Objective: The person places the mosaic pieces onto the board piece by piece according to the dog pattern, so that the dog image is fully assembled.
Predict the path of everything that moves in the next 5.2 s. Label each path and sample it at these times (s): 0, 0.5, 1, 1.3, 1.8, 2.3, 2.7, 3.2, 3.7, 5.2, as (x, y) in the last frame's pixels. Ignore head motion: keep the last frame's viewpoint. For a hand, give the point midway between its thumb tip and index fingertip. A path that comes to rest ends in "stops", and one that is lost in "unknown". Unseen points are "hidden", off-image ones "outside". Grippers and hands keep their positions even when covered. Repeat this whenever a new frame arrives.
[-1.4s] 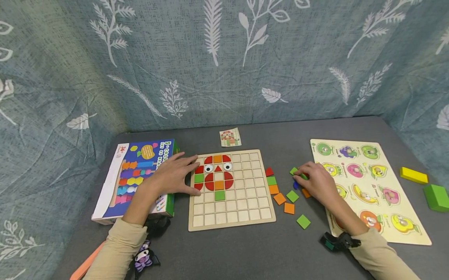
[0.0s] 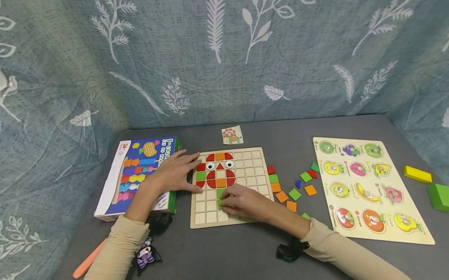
green square tile: (274, 178) (274, 178) (273, 178) (273, 178) (281, 176) (244, 208) (223, 215) stops
right hand: (214, 205) (213, 206) (259, 185) (266, 180) (272, 179) (236, 207) (216, 218) (213, 218) (240, 204) (272, 201)

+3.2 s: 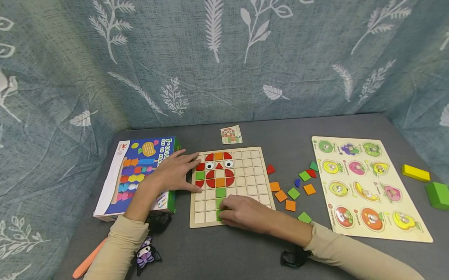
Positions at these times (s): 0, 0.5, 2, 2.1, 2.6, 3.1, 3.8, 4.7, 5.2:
orange square tile: (281, 196) hidden (280, 198) (280, 198) (274, 197) (241, 192) (230, 191) stops
right hand: (212, 217) (239, 203) (272, 200) (271, 200) (262, 197) (233, 194) (220, 193) (267, 190) (267, 187)

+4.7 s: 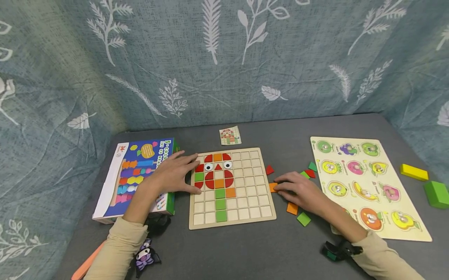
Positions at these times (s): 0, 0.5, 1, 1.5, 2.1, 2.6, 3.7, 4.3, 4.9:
orange square tile: (274, 187) (276, 183) (236, 204) (231, 203) stops
orange square tile: (309, 189) (309, 189) (309, 189) (309, 189) (309, 189) hidden (308, 190) (308, 190) (270, 194)
right hand: (266, 191) (266, 187) (228, 205) (222, 205) (225, 205) (270, 202) (298, 190) (298, 192) (261, 195)

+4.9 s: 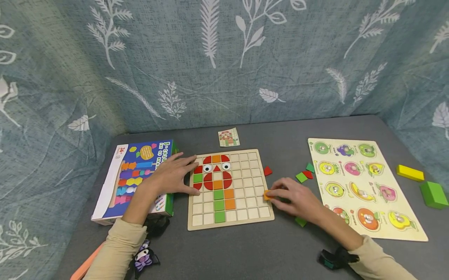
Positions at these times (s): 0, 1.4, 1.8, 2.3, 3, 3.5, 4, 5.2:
orange square tile: (268, 195) (239, 192) stops
orange square tile: (290, 208) (290, 208) (290, 208) (290, 209) (287, 207) (279, 204) (242, 204) (241, 203)
right hand: (259, 196) (246, 195) (271, 203) (276, 210) (273, 209) (264, 204) (231, 206) (238, 197)

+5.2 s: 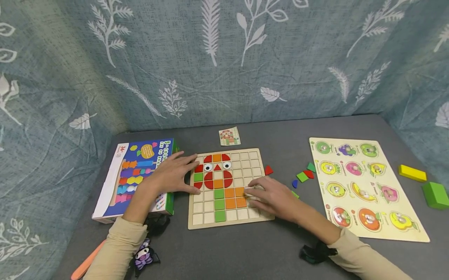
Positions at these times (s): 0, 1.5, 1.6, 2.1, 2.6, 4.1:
dark green quarter-circle tile: (311, 167) (311, 167) (311, 167) (309, 165) (308, 165) (250, 191)
right hand: (238, 196) (291, 178) (295, 173) (298, 168) (295, 169) (252, 189)

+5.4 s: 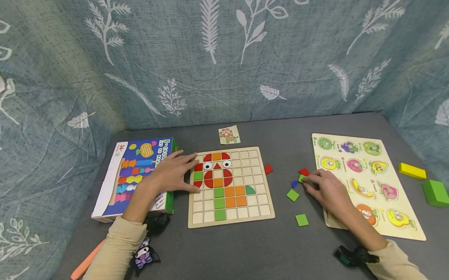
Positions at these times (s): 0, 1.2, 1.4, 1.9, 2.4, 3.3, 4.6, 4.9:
green square tile: (302, 179) (251, 200) stops
green square tile: (302, 220) hidden hidden (301, 220) (302, 219) (255, 209) stops
right hand: (291, 182) (244, 203) (253, 205) (287, 215) (291, 222) (245, 211) (243, 209) (256, 177)

